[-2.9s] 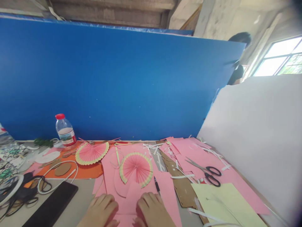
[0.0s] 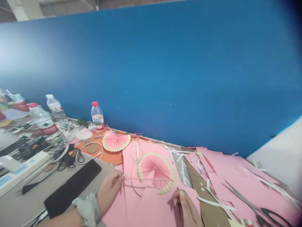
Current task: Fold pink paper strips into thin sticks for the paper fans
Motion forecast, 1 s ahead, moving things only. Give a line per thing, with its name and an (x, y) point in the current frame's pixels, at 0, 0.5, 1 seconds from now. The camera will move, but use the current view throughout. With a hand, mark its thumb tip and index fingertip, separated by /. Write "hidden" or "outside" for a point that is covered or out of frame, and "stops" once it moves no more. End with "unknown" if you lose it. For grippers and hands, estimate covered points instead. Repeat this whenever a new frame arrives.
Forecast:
thin pink paper stick: (143, 179) (134, 178) (126, 187)
left hand: (124, 175)/(121, 185) (118, 180)/(115, 189) (111, 181)/(110, 174)

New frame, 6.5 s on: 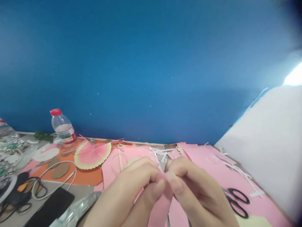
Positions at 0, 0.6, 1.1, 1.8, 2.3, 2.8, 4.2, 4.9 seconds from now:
pink paper strip: (161, 202) (161, 209) (163, 203) (165, 211) (156, 209) (150, 205) (135, 189) (136, 178)
left hand: (164, 178)/(166, 196) (162, 183)/(163, 210) (163, 181)/(171, 209) (165, 181)/(165, 215) (155, 178)/(162, 198) (138, 189)/(142, 173) (120, 145)/(124, 157) unknown
right hand: (166, 170)/(176, 196) (167, 178)/(175, 202) unknown

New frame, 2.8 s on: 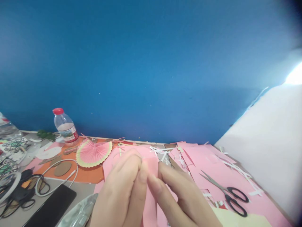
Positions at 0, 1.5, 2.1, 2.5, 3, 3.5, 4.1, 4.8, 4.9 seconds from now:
pink paper strip: (151, 199) (137, 183) (137, 174) (135, 175) (133, 172) (135, 168) (114, 158) (134, 173) (137, 171)
left hand: (139, 185)/(142, 169) (122, 142)/(125, 153) unknown
right hand: (151, 170)/(163, 198) (138, 169)/(147, 188) (141, 169)/(142, 182) (140, 171)/(149, 189) (138, 170)/(153, 192) (147, 171)/(150, 192) (159, 168)/(167, 190) (154, 175)/(151, 189) (153, 174)/(155, 193)

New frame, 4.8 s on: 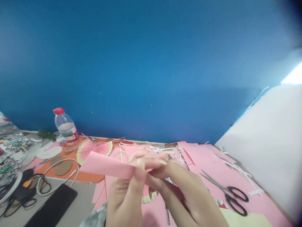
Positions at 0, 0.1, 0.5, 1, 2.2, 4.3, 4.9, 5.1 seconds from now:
pink paper strip: (134, 172) (138, 170) (158, 171) (154, 172) (144, 171) (125, 157) (148, 169) (161, 165)
left hand: (141, 161)/(156, 163) (134, 154)/(145, 153) (54, 132)/(84, 128) (152, 161)/(173, 150) (132, 149)/(156, 151) (110, 135)/(135, 140) (113, 132)/(132, 137) (99, 133)/(126, 125)
right hand: (155, 174)/(152, 188) (154, 173)/(156, 191) (168, 169)/(171, 191) (159, 171)/(149, 173) (160, 172)/(159, 188) (178, 161)/(168, 156) (164, 167)/(168, 189) (169, 161)/(172, 186)

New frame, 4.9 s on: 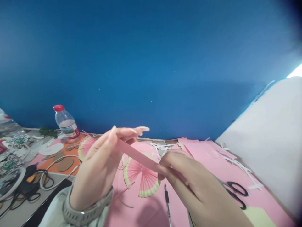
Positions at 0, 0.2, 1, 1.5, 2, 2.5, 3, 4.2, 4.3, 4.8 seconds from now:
pink paper strip: (149, 163) (162, 159) (149, 152) (157, 168) (161, 169) (164, 176) (161, 167) (164, 150) stops
left hand: (113, 127)/(132, 131) (98, 127)/(125, 119) (139, 136)/(152, 142) (156, 157)/(148, 175) (157, 165)/(159, 181) (162, 176)/(172, 187) (178, 187)/(165, 183) (161, 159)/(166, 174) (161, 159)/(167, 175) (161, 158)/(163, 176)
right hand: (164, 162)/(169, 183) (169, 156)/(172, 180) (164, 155)/(163, 163) (161, 162)/(173, 184) (167, 166)/(180, 189) (160, 173)/(170, 190) (153, 165)/(165, 178) (164, 146)/(160, 154) (164, 146)/(159, 154) (163, 145)/(164, 158)

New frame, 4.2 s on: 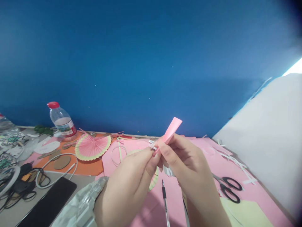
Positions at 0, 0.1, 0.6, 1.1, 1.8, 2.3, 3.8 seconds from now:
pink paper strip: (160, 146) (160, 146) (159, 147) (161, 153) (156, 156) stops
left hand: (157, 155)/(163, 171) (157, 156)/(163, 171) (157, 155)/(159, 172) (159, 155)/(152, 177) (160, 155)/(156, 175) (157, 155)/(160, 175) (162, 158)/(169, 172)
right hand: (161, 143)/(156, 151) (160, 143)/(155, 151) (159, 141)/(160, 154) (174, 133)/(173, 149) (165, 142)/(158, 147) (167, 148)/(164, 161) (162, 151)/(165, 164)

